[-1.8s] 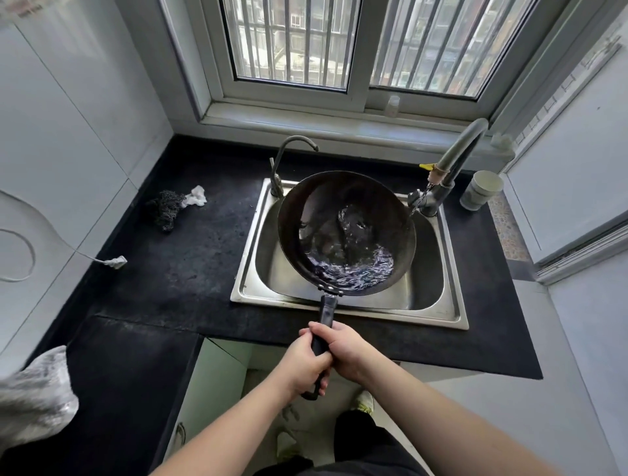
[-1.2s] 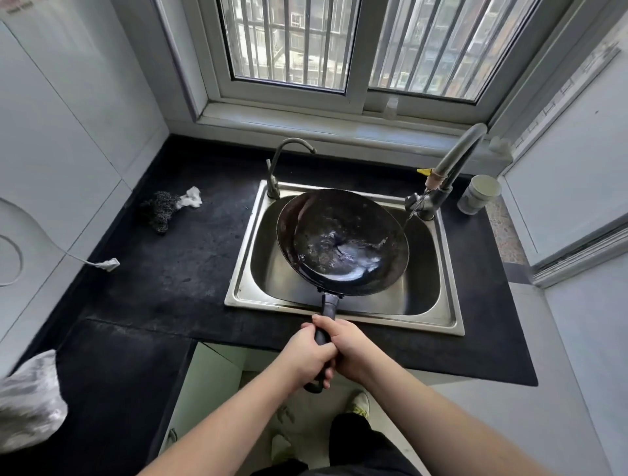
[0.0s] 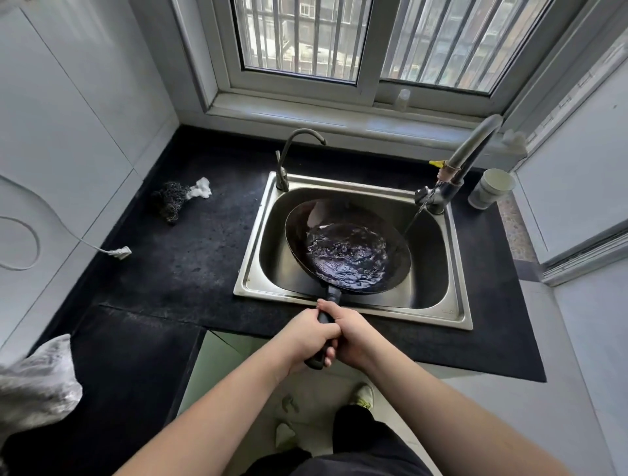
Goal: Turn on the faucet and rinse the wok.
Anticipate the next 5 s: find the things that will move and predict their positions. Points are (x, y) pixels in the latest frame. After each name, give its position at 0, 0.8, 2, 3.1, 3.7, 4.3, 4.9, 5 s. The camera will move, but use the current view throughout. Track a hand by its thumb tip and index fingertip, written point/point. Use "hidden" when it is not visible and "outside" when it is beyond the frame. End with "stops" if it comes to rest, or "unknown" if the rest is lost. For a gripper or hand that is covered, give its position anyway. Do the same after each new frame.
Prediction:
black wok: (347, 247) (356, 226) (373, 218) (406, 226) (407, 224) (404, 224) (391, 238) (391, 238)
left hand: (333, 332)/(337, 332) (324, 330)/(317, 320) (352, 331)/(347, 325) (393, 324)/(388, 327) (397, 321)/(389, 325) (390, 316)/(385, 319) (382, 310)/(384, 307) (380, 308)/(380, 306)
right hand: (316, 304)/(320, 323) (305, 294)/(294, 309) (329, 295)/(321, 313) (396, 274)/(399, 291) (427, 196)/(416, 183) (407, 272)/(405, 298) (353, 277)/(353, 294) (353, 277)/(355, 298)

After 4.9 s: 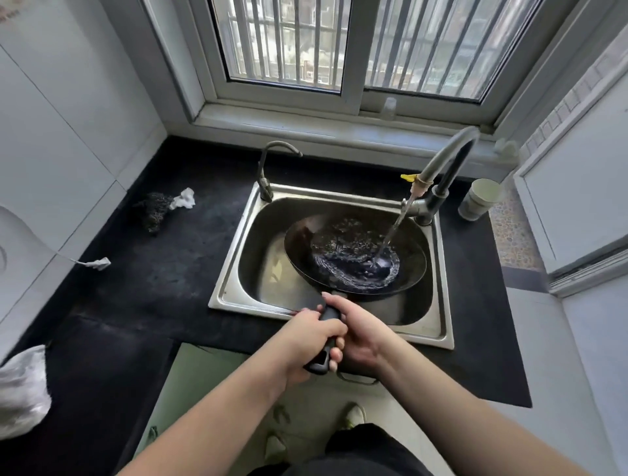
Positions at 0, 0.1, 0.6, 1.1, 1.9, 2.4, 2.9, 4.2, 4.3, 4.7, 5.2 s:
black wok: (355, 255) (354, 257) (349, 275) (357, 271) (339, 258) (337, 241) (327, 214) (349, 194) (348, 201) (340, 229) (332, 275)
left hand: (343, 331)/(343, 329) (340, 330)/(338, 328) (344, 323)/(340, 326) (337, 336)/(329, 340) (312, 361)/(313, 355) (305, 369)/(306, 359) (321, 351)/(318, 340) (369, 337)/(364, 321) (371, 341)/(365, 322) (365, 349)/(365, 337) (344, 340)/(347, 346)
right hand: (316, 295)/(313, 314) (316, 295)/(312, 319) (323, 299)/(343, 329) (323, 307)/(331, 330) (296, 312)/(286, 330) (291, 334)/(287, 338) (299, 323)/(292, 331) (343, 305)/(337, 312) (342, 310)/(339, 318) (335, 319)/(335, 331) (317, 317)/(319, 335)

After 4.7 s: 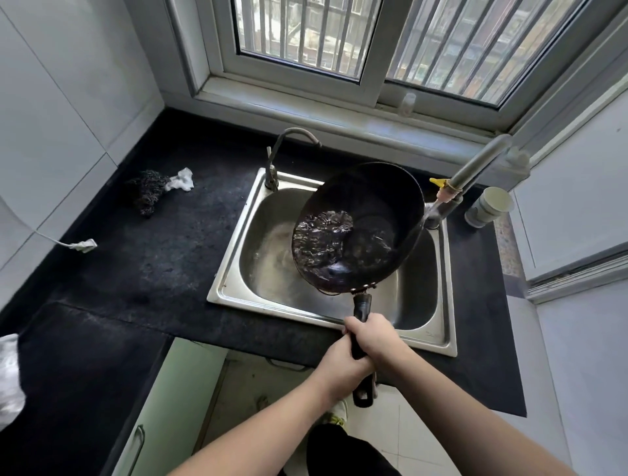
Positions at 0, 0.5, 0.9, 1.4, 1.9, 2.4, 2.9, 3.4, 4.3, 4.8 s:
black wok: (358, 229) (351, 279) (354, 282) (356, 276) (354, 273) (374, 263) (380, 251) (391, 239) (393, 259) (408, 255)
left hand: (379, 357)/(378, 344) (361, 349)/(365, 355) (351, 346)/(355, 353) (333, 346)/(333, 344) (347, 320)/(354, 330) (369, 307)/(359, 306) (370, 315)/(370, 313) (358, 321)/(355, 319) (336, 272)/(337, 273) (377, 249)/(376, 251)
right hand: (346, 323)/(345, 335) (331, 321)/(334, 341) (332, 310)/(344, 346) (408, 285)/(393, 297) (422, 262)/(409, 267) (426, 254)/(415, 258) (433, 203)/(424, 198) (423, 201)/(417, 204) (419, 205)/(410, 202) (419, 206)/(410, 200)

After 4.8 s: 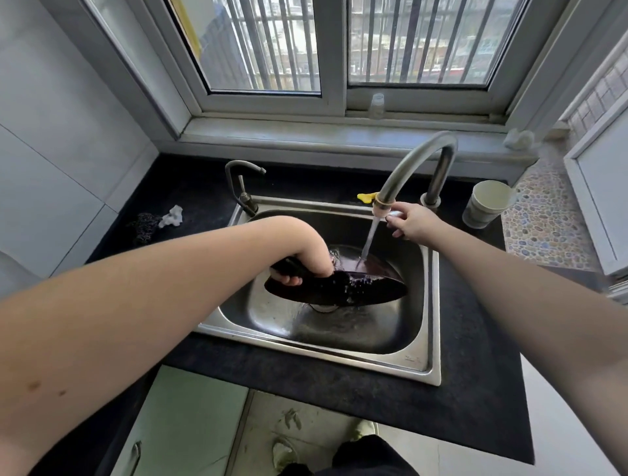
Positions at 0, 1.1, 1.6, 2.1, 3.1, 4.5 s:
black wok: (343, 280) (368, 279) (384, 279) (344, 269) (343, 268) (334, 289)
left hand: (312, 275)/(303, 279) (354, 281)/(362, 261) (380, 251)/(369, 262) (431, 295)/(417, 301) (416, 339)/(407, 336) (293, 224)/(288, 239)

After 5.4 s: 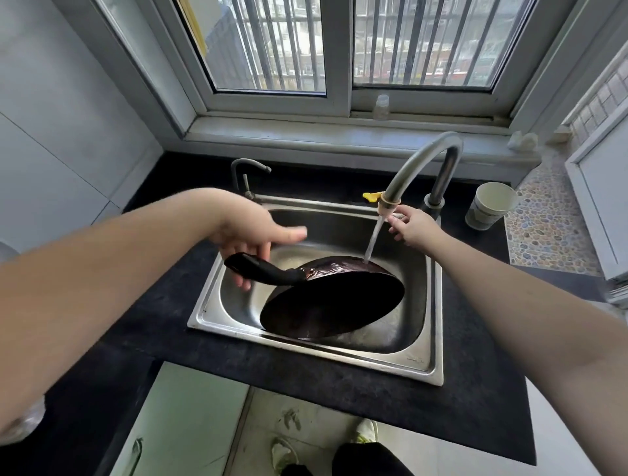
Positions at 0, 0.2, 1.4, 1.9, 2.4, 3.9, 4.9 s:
black wok: (332, 297) (331, 298) (316, 290) (310, 292) (304, 283) (331, 282) (328, 272)
left hand: (312, 236)/(261, 273) (265, 304)/(242, 302) (224, 359)/(213, 367) (233, 366)/(229, 358) (232, 353)/(231, 340) (267, 333)/(269, 320) (256, 314)/(256, 314)

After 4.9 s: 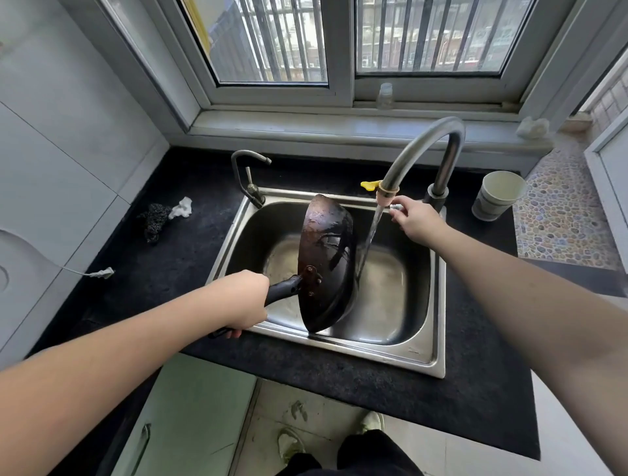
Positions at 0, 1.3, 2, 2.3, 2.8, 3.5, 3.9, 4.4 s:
black wok: (327, 263) (310, 271) (332, 278) (340, 279) (346, 277) (324, 287) (317, 285) (309, 283)
left hand: (254, 304)/(255, 304) (214, 268)/(234, 268) (245, 261)/(255, 261) (274, 261)/(268, 258) (296, 254)/(283, 247) (225, 258)/(239, 258) (211, 263)/(227, 266) (193, 276)/(214, 274)

